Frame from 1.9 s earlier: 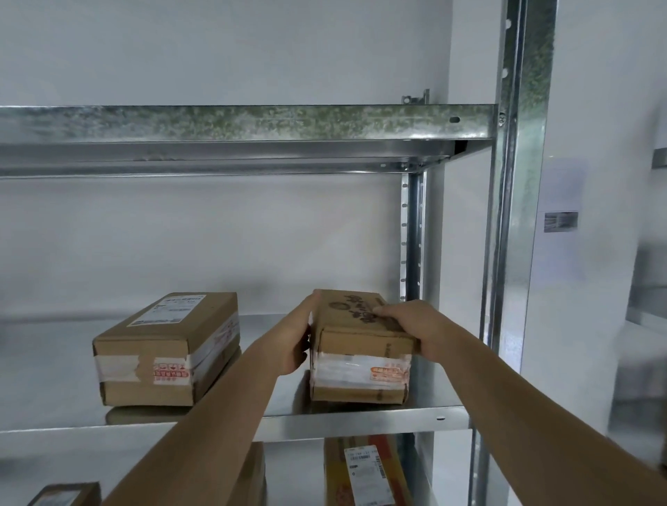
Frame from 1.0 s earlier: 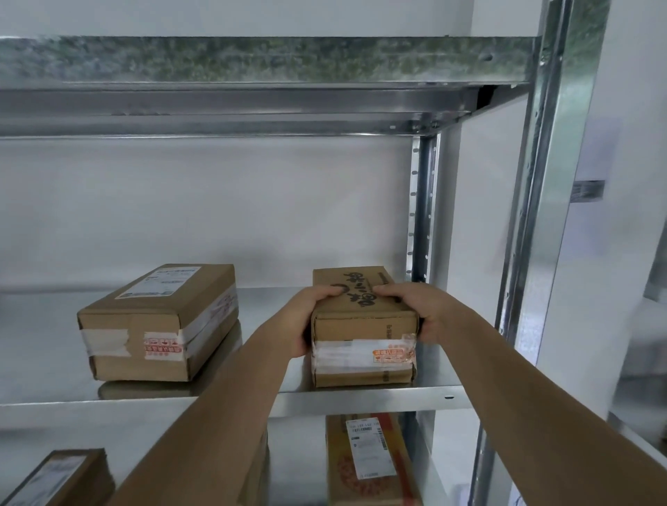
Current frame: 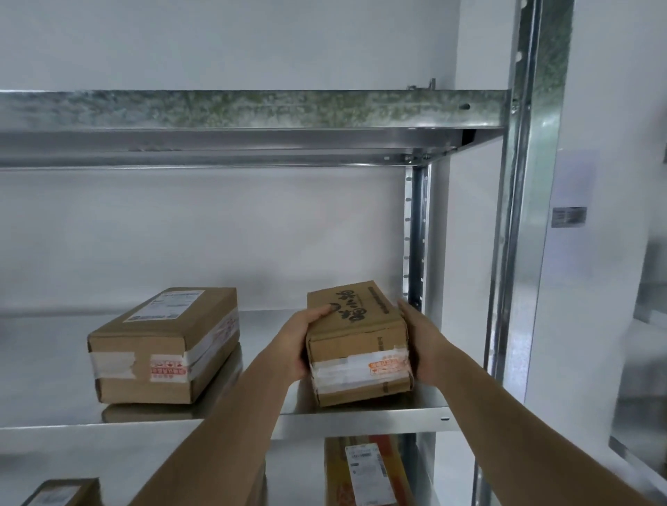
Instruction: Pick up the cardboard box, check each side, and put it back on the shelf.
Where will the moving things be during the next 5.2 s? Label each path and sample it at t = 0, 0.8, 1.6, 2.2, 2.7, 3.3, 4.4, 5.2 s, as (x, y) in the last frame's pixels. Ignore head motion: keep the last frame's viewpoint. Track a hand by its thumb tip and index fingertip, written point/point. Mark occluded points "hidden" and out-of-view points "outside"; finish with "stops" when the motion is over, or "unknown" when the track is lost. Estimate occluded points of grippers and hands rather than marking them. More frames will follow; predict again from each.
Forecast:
brown cardboard box with white and orange tape: (357, 343) (349, 336) (350, 337) (348, 336) (328, 320) (340, 311) (342, 331) (342, 330)
left hand: (337, 310)/(341, 320) (340, 285)/(347, 302) (340, 298)/(347, 305) (337, 293)/(349, 304) (306, 292)/(318, 294) (303, 247)/(312, 270) (327, 267)/(335, 279) (331, 263)/(332, 277)
right hand: (389, 295)/(374, 317) (356, 291)/(357, 307) (356, 300)/(357, 309) (354, 288)/(355, 311) (368, 263)/(353, 293) (351, 258)/(352, 270) (341, 266)/(346, 279) (337, 265)/(341, 281)

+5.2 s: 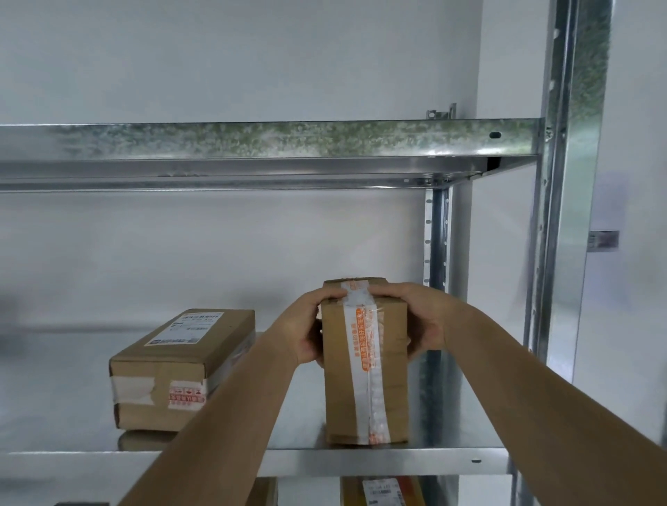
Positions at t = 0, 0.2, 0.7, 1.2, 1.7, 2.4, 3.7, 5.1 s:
brown cardboard box with white and orange tape: (365, 361) (365, 359) (364, 357) (353, 296) (374, 313) (370, 356) (370, 357) (369, 371)
left hand: (354, 291)/(353, 304) (335, 269)/(353, 297) (332, 349)/(338, 358) (300, 275)/(317, 296) (361, 278)/(360, 296) (361, 286)/(352, 315) (360, 301)/(365, 314) (324, 373)/(346, 375)
right hand: (360, 293)/(363, 309) (390, 277)/(378, 312) (398, 360)/(387, 366) (405, 275)/(380, 303) (395, 264)/(388, 302) (367, 287)/(376, 312) (374, 301)/(375, 316) (360, 369)/(338, 328)

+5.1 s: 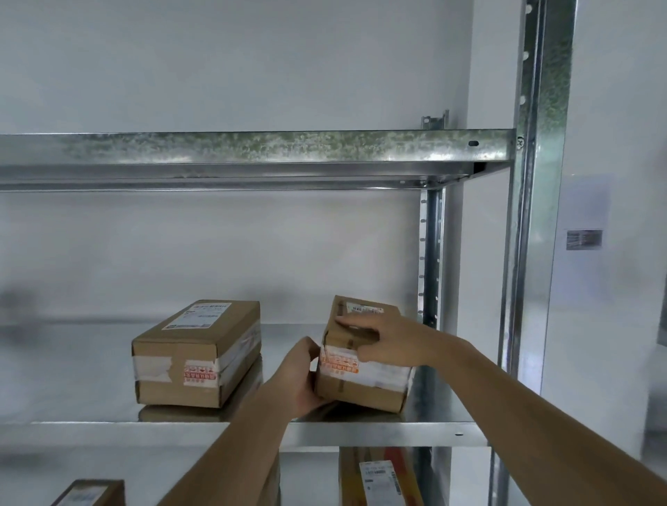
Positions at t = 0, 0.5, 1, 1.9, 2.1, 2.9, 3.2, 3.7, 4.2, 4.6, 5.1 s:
red-printed cardboard box with yellow tape: (379, 478) (379, 478) (379, 478) (379, 478) (379, 478) (379, 478) (379, 478) (379, 478) (384, 500) outside outside
left hand: (323, 355)/(343, 358) (321, 326)/(341, 342) (319, 325)/(350, 340) (323, 332)/(344, 346) (316, 331)/(342, 344) (318, 384)/(331, 373) outside/(326, 496) outside (357, 505)/outside outside outside
right hand: (355, 351)/(336, 316) (421, 324)/(393, 338) (410, 332)/(386, 340) (414, 338)/(392, 349) (417, 336)/(392, 344) (430, 404)/(432, 373) outside/(412, 499) outside outside outside outside

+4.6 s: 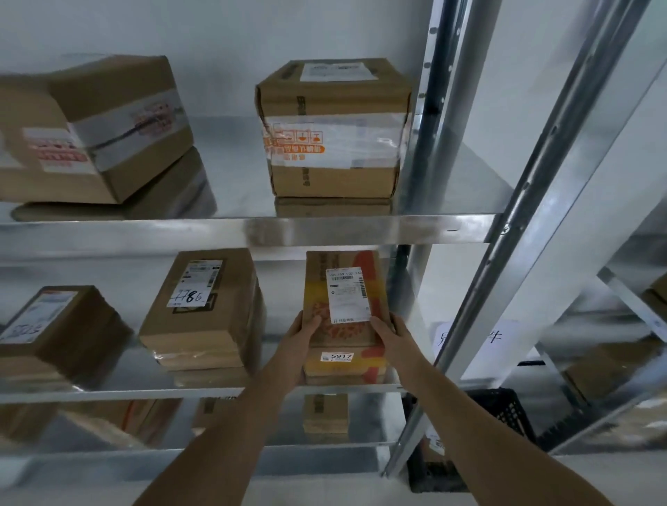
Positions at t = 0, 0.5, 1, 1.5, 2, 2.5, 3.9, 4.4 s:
red-printed cardboard box with yellow tape: (347, 309) (342, 324) (337, 329) (337, 332) (336, 330) (335, 331) (335, 341) (333, 338)
left hand: (322, 317)/(323, 312) (313, 363)/(308, 337) (307, 367)/(299, 335) (307, 372)/(299, 339) (307, 368)/(301, 339) (330, 362)/(303, 339) (301, 344)/(305, 330) (320, 360)/(313, 331)
right hand: (370, 314)/(374, 308) (367, 358)/(368, 326) (362, 369)/(362, 334) (363, 369)/(365, 333) (364, 367)/(363, 337) (381, 343)/(393, 327) (366, 353)/(370, 332) (384, 338)/(372, 333)

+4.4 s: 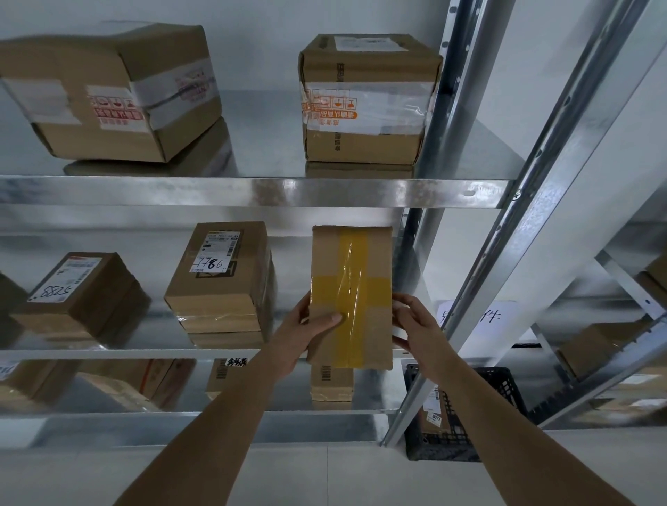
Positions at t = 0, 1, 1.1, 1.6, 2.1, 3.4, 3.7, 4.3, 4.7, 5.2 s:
left hand: (339, 317)/(330, 294) (305, 290)/(312, 279) (303, 290)/(313, 278) (296, 287)/(310, 280) (287, 286)/(306, 282) (310, 281)/(326, 291) (311, 280)/(326, 288) (293, 269)/(315, 272) (301, 278)/(311, 290) (303, 270)/(326, 280)
right hand: (397, 301)/(385, 296) (393, 299)/(389, 288) (392, 298)/(387, 288) (398, 292)/(386, 287) (406, 284)/(387, 287) (387, 292)/(379, 286) (386, 290)/(379, 287) (402, 274)/(382, 283) (390, 283)/(372, 273) (388, 282)/(370, 271)

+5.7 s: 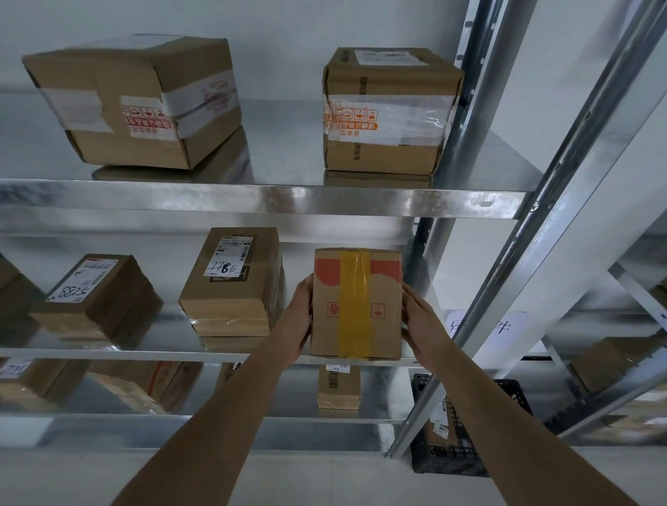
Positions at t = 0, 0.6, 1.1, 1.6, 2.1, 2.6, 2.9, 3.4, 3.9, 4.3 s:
red-printed cardboard box with yellow tape: (356, 304) (361, 293) (366, 303) (363, 307) (362, 314) (361, 303) (360, 304) (359, 296) (349, 289) (352, 301)
left hand: (317, 277)/(341, 289) (306, 276)/(319, 288) (309, 275)/(326, 277) (320, 267)/(334, 288) (318, 269)/(347, 289) (318, 260)/(352, 280) (318, 260)/(351, 280) (316, 262)/(346, 279) (346, 276)/(320, 261) (344, 287)/(325, 267)
right hand: (401, 289)/(382, 279) (406, 291)/(390, 290) (414, 272)/(397, 277) (409, 279)/(381, 286) (405, 264)/(384, 288) (405, 264)/(381, 288) (404, 264)/(381, 288) (403, 259)/(375, 274) (402, 306)/(385, 300) (392, 302)/(382, 319)

